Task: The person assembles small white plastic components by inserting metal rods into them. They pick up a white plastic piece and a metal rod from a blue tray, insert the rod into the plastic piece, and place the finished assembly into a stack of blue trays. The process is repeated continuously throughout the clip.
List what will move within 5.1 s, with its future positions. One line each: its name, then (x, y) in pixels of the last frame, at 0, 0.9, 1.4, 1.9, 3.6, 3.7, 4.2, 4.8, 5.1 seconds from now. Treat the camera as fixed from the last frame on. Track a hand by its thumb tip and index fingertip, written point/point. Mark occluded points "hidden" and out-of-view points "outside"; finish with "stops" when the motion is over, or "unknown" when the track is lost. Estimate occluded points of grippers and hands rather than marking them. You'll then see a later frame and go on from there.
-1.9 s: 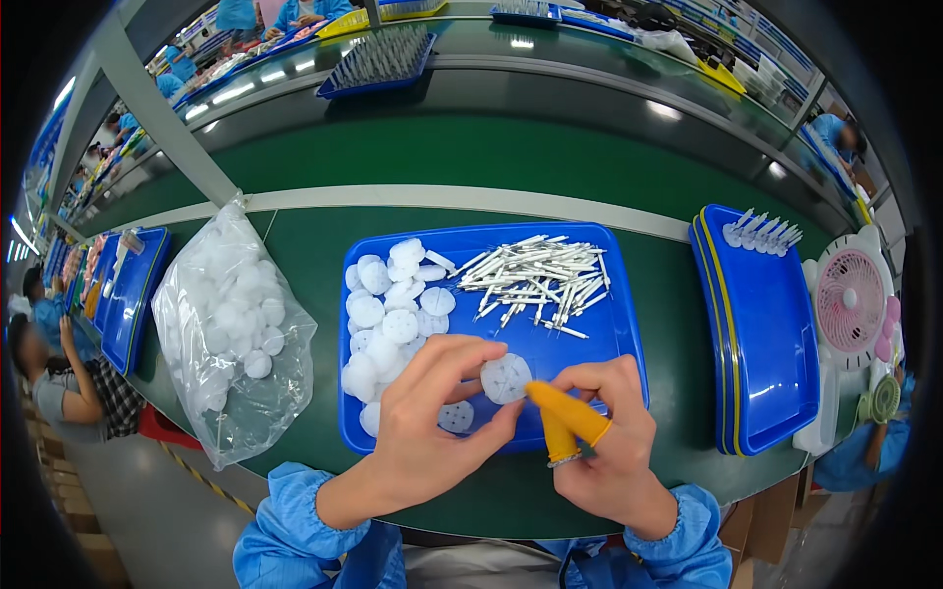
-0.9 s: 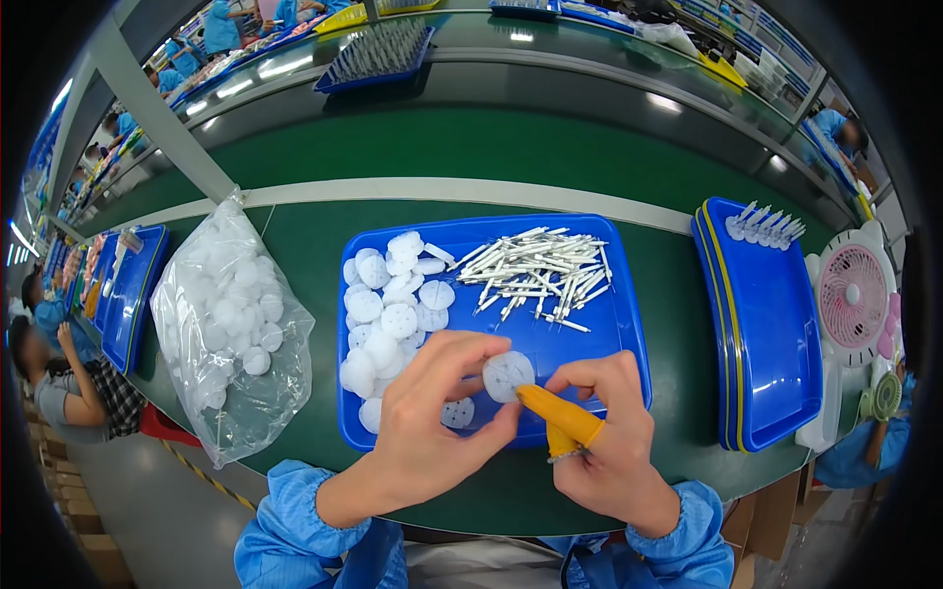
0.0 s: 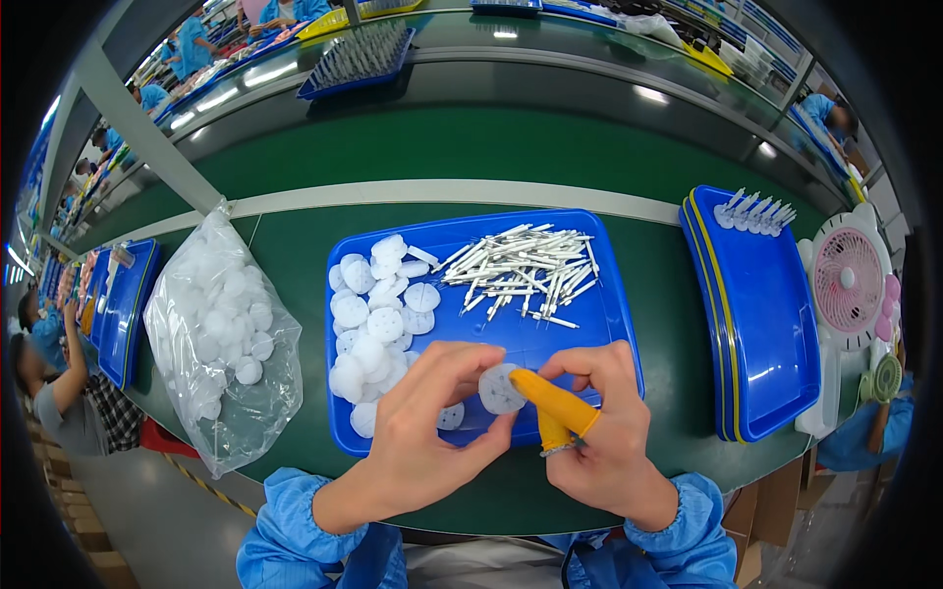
white plastic disc with rods: (501, 389) (499, 386) (507, 392) (506, 393) (717, 291) (758, 259) (776, 244) (785, 245) (785, 245)
white plastic disc: hidden hidden (479, 348) (479, 348) (475, 368) (474, 365) (470, 364) (448, 337) (449, 339)
thin white rod with metal tip: (557, 321) (557, 321) (557, 321) (557, 321) (557, 321) (557, 321) (557, 321) (557, 320) (535, 361)
left hand: (497, 417)/(497, 355) (505, 416)/(501, 352) (507, 421)/(511, 355) (508, 421)/(509, 353) (474, 382)/(468, 353) (470, 382)/(465, 355) (471, 372)/(467, 356) (445, 339)/(443, 320) (453, 347)/(447, 328)
right hand: (560, 434)/(527, 388) (560, 430)/(525, 386) (563, 434)/(520, 393) (562, 430)/(524, 391) (723, 292)/(725, 274) (772, 259)/(772, 244) (799, 244)/(798, 236) (576, 336)/(568, 318) (563, 381)/(557, 362)

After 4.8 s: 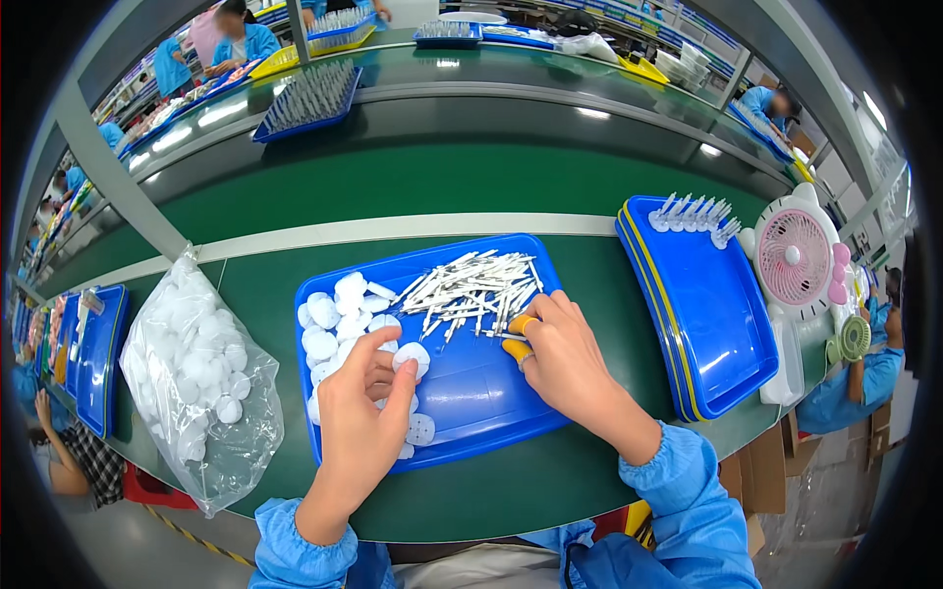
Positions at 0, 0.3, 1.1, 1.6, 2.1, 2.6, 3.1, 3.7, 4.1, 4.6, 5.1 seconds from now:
white plastic disc: (411, 361) (412, 363) (450, 383) (455, 394) (382, 346) (418, 363) (450, 385) (451, 389) (447, 389) (422, 371) (436, 379)
thin white rod with metal tip: (508, 336) (493, 375) (472, 389) (446, 376) (419, 363) (448, 387) (478, 419) (468, 411) (462, 406) (454, 399) (459, 413)
thin white rod with metal tip: hidden hidden hidden hidden hidden (501, 368) (469, 397) (465, 397) (463, 394) (461, 392) (467, 410)
thin white rod with metal tip: hidden (469, 330) (469, 330) (469, 330) (469, 330) (469, 330) (469, 330) (469, 330) (469, 330) (456, 337) (463, 389)
left hand: (408, 364)/(405, 346) (417, 370)/(410, 354) (449, 399)/(444, 383) (454, 411)/(451, 391) (387, 359)/(380, 340) (426, 374)/(422, 357) (449, 396)/(451, 376) (452, 404)/(447, 388) (446, 406)/(444, 387) (429, 380)/(423, 368) (436, 392)/(440, 373)
right hand: (529, 349)/(519, 333) (522, 391)/(514, 374) (507, 425)/(489, 398) (490, 427)/(479, 412) (464, 421)/(475, 415) (512, 397)/(505, 375) (513, 429)/(480, 399) (495, 427)/(475, 399) (487, 417)/(463, 393) (484, 362)/(475, 340) (510, 418)/(471, 383)

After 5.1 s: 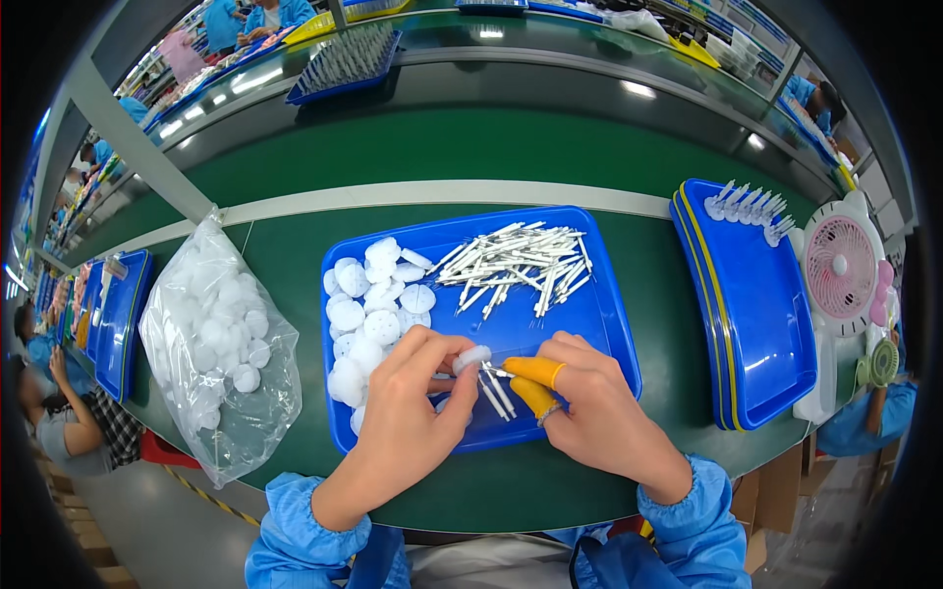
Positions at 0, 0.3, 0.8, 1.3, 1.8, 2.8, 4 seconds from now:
thin white rod with metal tip: (501, 373) (500, 374) (502, 370) (504, 370) (498, 370) (499, 391) hidden
thin white rod with metal tip: hidden hidden hidden hidden hidden (561, 308) (486, 378)
left hand: (470, 373)/(477, 353) (471, 374)/(476, 351) (474, 375)/(465, 359) (472, 371)/(465, 358) (481, 380)/(471, 364) (467, 370)/(464, 356) (464, 386)/(466, 374)
right hand: (547, 407)/(509, 367) (548, 415)/(511, 375) (545, 413)/(520, 376) (547, 420)/(526, 384) (533, 415)/(518, 387) (589, 320)/(579, 305) (512, 417)/(494, 393)

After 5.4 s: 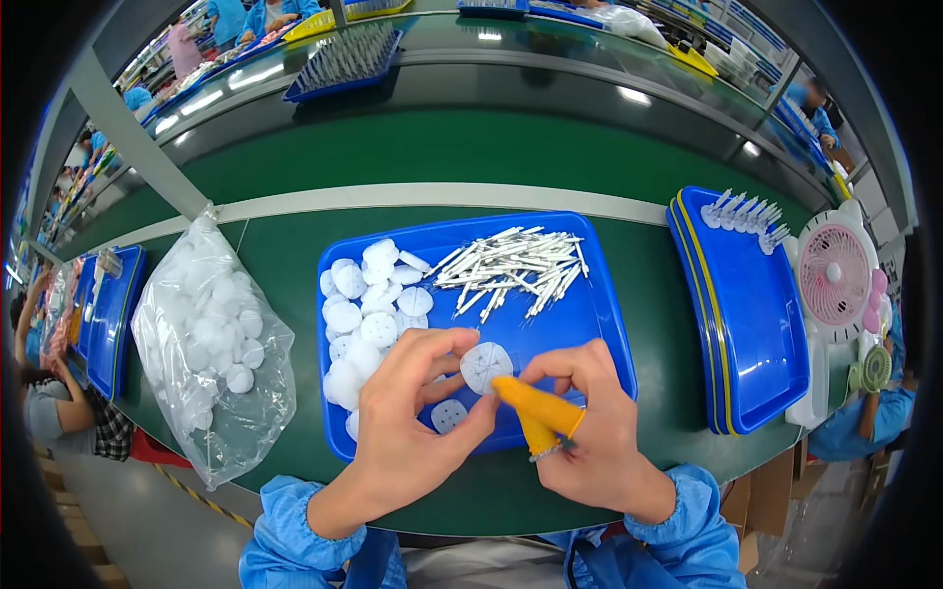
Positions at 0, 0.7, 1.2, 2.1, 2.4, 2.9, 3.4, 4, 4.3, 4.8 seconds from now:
white plastic disc: (486, 368) (500, 384) (503, 385) (500, 383) (502, 385) (501, 385) (494, 378) (499, 383) (486, 383) (708, 306)
left hand: (489, 398)/(477, 337) (495, 417)/(494, 349) (499, 420)/(498, 350) (499, 421)/(493, 347) (498, 420)/(493, 348) (497, 419)/(491, 347) (501, 411)/(484, 341) (500, 419)/(492, 347) (486, 415)/(461, 330) (464, 389)/(462, 346)
right hand: (545, 436)/(508, 397) (551, 429)/(507, 384) (559, 414)/(518, 375) (553, 436)/(510, 396) (560, 422)/(516, 386) (559, 416)/(522, 377) (554, 424)/(527, 388) (536, 440)/(506, 411) (511, 400)/(510, 363) (712, 295)/(708, 282)

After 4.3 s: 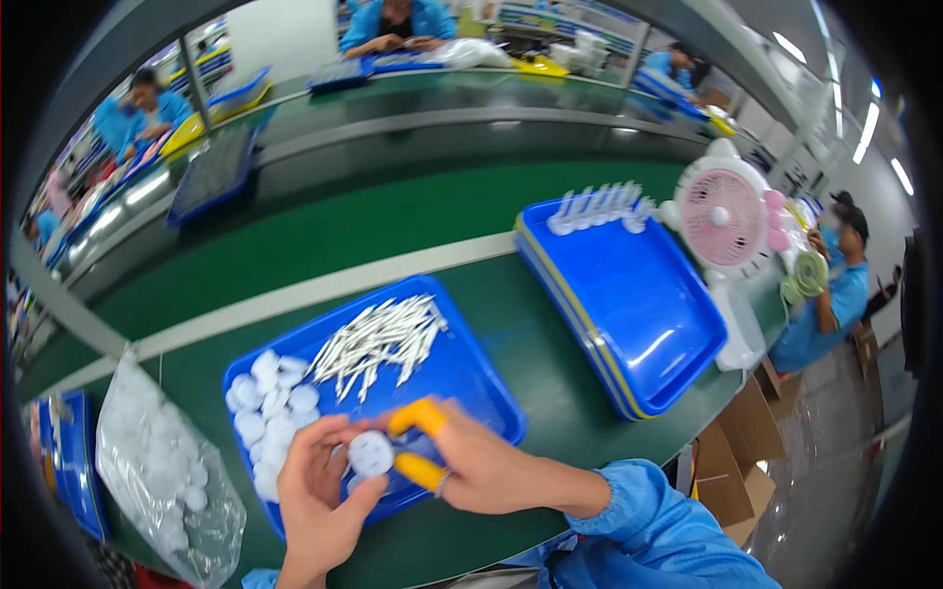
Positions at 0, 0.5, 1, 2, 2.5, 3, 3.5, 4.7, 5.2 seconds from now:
white plastic disc: (371, 454) (558, 321) (632, 222) stops
white plastic disc: (363, 489) (363, 489) (363, 489) (363, 489) (366, 489) (366, 436) (367, 441) (362, 435) (378, 445)
thin white rod with metal tip: hidden hidden hidden hidden (413, 415) (445, 414) (396, 455) (401, 451) (416, 470)
thin white rod with metal tip: hidden hidden hidden hidden hidden (414, 408) (414, 408) (406, 413) (398, 451)
thin white rod with metal tip: hidden hidden hidden hidden (405, 418) (402, 399) stops
left hand: (385, 480)/(340, 414) (366, 462)/(355, 425) (381, 464)/(377, 444) (353, 441)/(341, 422) (376, 491)/(363, 476) (374, 445)/(369, 438) (374, 452)/(371, 431) (367, 450)/(365, 437) (381, 457)/(378, 442)
right hand: (407, 460)/(393, 430) (573, 303)/(566, 293) (634, 219)/(632, 211) (440, 360)/(422, 349) (456, 421)/(431, 400) (479, 417)/(457, 403) (439, 479)/(404, 449) (448, 442)/(431, 423) (454, 470)/(417, 445)

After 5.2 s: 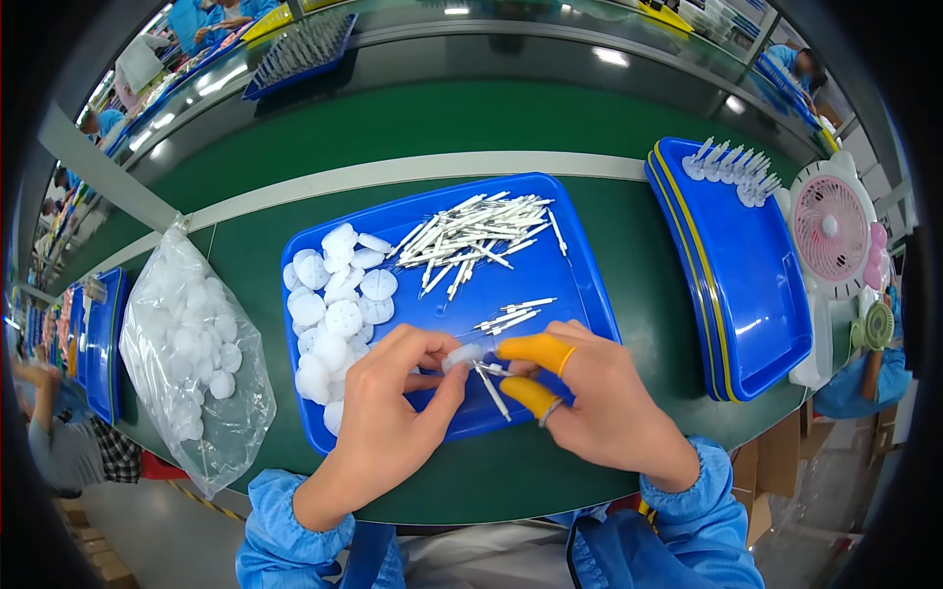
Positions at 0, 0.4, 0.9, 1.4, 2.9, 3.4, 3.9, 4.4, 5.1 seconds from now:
white plastic disc: (463, 356) (462, 355) (464, 367) (444, 343) (459, 357) (442, 348) (453, 350) (456, 352) (460, 342)
thin white rod with metal tip: (494, 393) (489, 366) (481, 371) (472, 377) hidden (463, 397) (469, 402) (474, 395) (483, 384)
thin white rod with metal tip: (495, 370) (491, 356) (479, 368) (477, 376) hidden (465, 388) (474, 393) (478, 387) (484, 378)
thin white rod with metal tip: (516, 321) (516, 321) (516, 321) (506, 335) (470, 362) (473, 382) (485, 388) (486, 383) (488, 374)
thin white rod with metal tip: (505, 318) (505, 318) (505, 318) (505, 318) (505, 318) (497, 335) (477, 361) (471, 360) hidden
left hand: (457, 370)/(457, 352) (465, 372)/(455, 356) (463, 385)/(458, 367) (440, 353)/(436, 340) (455, 375)/(452, 354) (445, 360)/(437, 344) (445, 366)/(446, 351) (458, 369)/(449, 353) (472, 374)/(457, 320)
right hand: (536, 402)/(505, 364) (533, 390)/(500, 355) (513, 410)/(493, 381) (540, 347)/(528, 332) (507, 390)/(480, 360) (538, 359)/(516, 333) (529, 402)/(496, 367) (510, 406)/(493, 380) (526, 390)/(493, 343)

